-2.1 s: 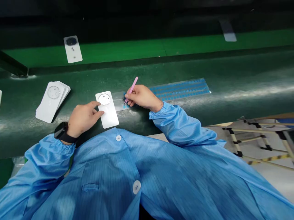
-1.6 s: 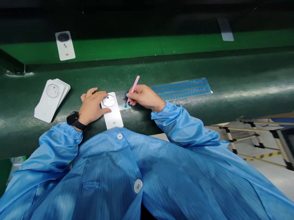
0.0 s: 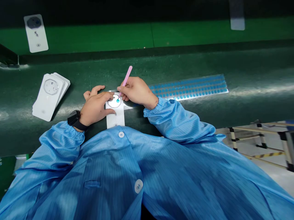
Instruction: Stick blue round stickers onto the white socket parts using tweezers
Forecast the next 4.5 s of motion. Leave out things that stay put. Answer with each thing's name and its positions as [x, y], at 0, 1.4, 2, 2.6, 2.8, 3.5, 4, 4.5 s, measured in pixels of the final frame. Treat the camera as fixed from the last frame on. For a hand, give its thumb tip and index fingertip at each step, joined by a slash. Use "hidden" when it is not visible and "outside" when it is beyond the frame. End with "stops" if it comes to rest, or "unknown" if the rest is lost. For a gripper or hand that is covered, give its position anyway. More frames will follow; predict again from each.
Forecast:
pink tweezers: [126, 80] [126, 78] [125, 77] [126, 78] [126, 77] [119, 9] [153, 26] [145, 77]
white panel with round ring: [115, 111] [115, 110] [115, 110] [115, 111] [117, 111] [95, 18] [103, 2] [103, 2]
white panel with round ring: [48, 97] [48, 97] [48, 97] [48, 97] [48, 97] [48, 97] [46, 97] [80, 100]
blue round sticker: [118, 101] [117, 99] [116, 100] [115, 100] [113, 86] outside hidden hidden
left hand: [112, 110]/[113, 101] [112, 109]/[115, 102] [112, 109]/[114, 103] [111, 109]/[113, 104] [111, 108]/[111, 103] [51, 61]/[31, 41] [59, 98]/[46, 91] [84, 99]/[70, 84]
right hand: [116, 88]/[120, 92] [114, 85]/[120, 87] [113, 85]/[118, 89] [115, 85]/[119, 89] [115, 83]/[119, 87] [106, 35]/[107, 31] [139, 42]/[140, 46] [133, 83]/[136, 85]

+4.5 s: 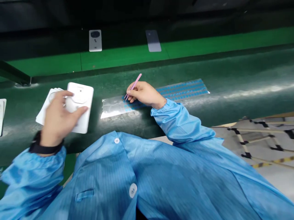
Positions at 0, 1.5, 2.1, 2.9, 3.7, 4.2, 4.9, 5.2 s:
pink tweezers: [133, 87] [116, 87] [115, 89] [115, 89] [114, 89] [114, 89] [117, 87] [118, 85]
white panel with round ring: [79, 108] [104, 115] stops
left hand: [82, 107]/[71, 96] [101, 119]/[98, 116] [104, 114]/[104, 106] [104, 115]/[104, 106] [105, 114]/[106, 109] stops
right hand: [125, 92]/[127, 93] [108, 93]/[110, 96] [107, 95]/[108, 98] [107, 95]/[109, 98] [106, 96]/[108, 98] [106, 96]/[109, 97] [106, 92]/[110, 94] [109, 89]/[110, 93]

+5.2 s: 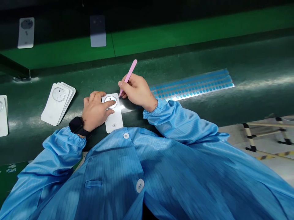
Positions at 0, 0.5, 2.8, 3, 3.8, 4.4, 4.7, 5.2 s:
pink tweezers: [128, 78] [119, 107] [187, 60] [182, 64] [155, 77] [138, 76] [139, 77] [141, 76]
white panel with round ring: [113, 112] [115, 112] hidden hidden [87, 33] stops
white panel with round ring: [55, 104] [55, 104] hidden hidden [88, 81] [116, 109] [118, 109] [121, 109]
left hand: [110, 109]/[114, 104] [113, 109]/[109, 101] unknown
right hand: [118, 83]/[119, 88] [118, 106]/[115, 103] [165, 75]/[179, 70] [161, 78]/[176, 73] [140, 78]/[144, 86] [130, 83]/[132, 85] stops

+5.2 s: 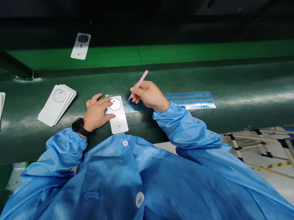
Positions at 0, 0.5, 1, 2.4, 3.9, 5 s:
pink tweezers: [138, 85] [127, 88] [127, 88] [126, 88] [121, 112] [122, 112]
blue round sticker: [127, 103] [119, 105] stops
left hand: [112, 115]/[112, 104] [113, 116]/[114, 108] [113, 117]/[115, 108] [113, 117]/[118, 108] [114, 118]/[113, 109] [115, 118]/[114, 109]
right hand: [127, 90]/[130, 94] [119, 95]/[122, 98] [119, 94]/[122, 98] [118, 95]/[121, 97] [122, 111]/[119, 108] [123, 112]/[122, 110]

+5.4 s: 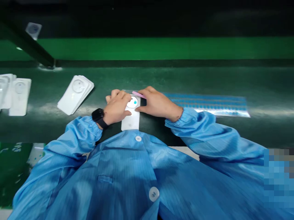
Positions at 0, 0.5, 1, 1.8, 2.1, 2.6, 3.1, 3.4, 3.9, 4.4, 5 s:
pink tweezers: [142, 96] [153, 16] [185, 56] [155, 85] [154, 86] [157, 85] [139, 84] stops
white panel with round ring: [131, 112] [133, 49] [41, 45] stops
white panel with round ring: [74, 95] [74, 95] [94, 101] [124, 111] [124, 111] [123, 112] [125, 112] stops
blue round sticker: [136, 103] [138, 34] hidden hidden hidden hidden hidden hidden hidden hidden hidden
blue round sticker: hidden hidden hidden hidden [143, 102] [144, 102] [129, 102] stops
left hand: [128, 114]/[129, 103] [83, 97]/[69, 85] unknown
right hand: [138, 109]/[135, 96] [142, 37]/[146, 32] [166, 62]/[169, 66] [145, 90]/[148, 90] [144, 91]/[147, 91] [145, 87]/[148, 90] [131, 89]/[133, 92] stops

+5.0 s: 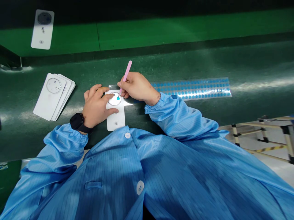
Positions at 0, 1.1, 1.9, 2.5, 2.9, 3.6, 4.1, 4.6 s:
pink tweezers: [125, 77] [125, 77] [125, 76] [122, 104] [128, 104] [125, 95] hidden hidden
white panel with round ring: [115, 111] [115, 110] [114, 110] [115, 110] [123, 111] [124, 105] [126, 102] [97, 19]
blue round sticker: [118, 98] [118, 98] [118, 97] [118, 98] [125, 100] hidden hidden hidden
left hand: [114, 109]/[114, 97] [114, 108]/[115, 100] [113, 108]/[116, 101] [113, 109]/[113, 99] [121, 110]/[117, 98] [122, 105]/[119, 90] [124, 101]/[115, 84] [53, 119]/[26, 110]
right hand: [116, 84]/[119, 87] [116, 84]/[118, 87] [115, 81]/[119, 84] [122, 103]/[118, 99] [125, 103]/[123, 103] [122, 98]/[124, 99] unknown

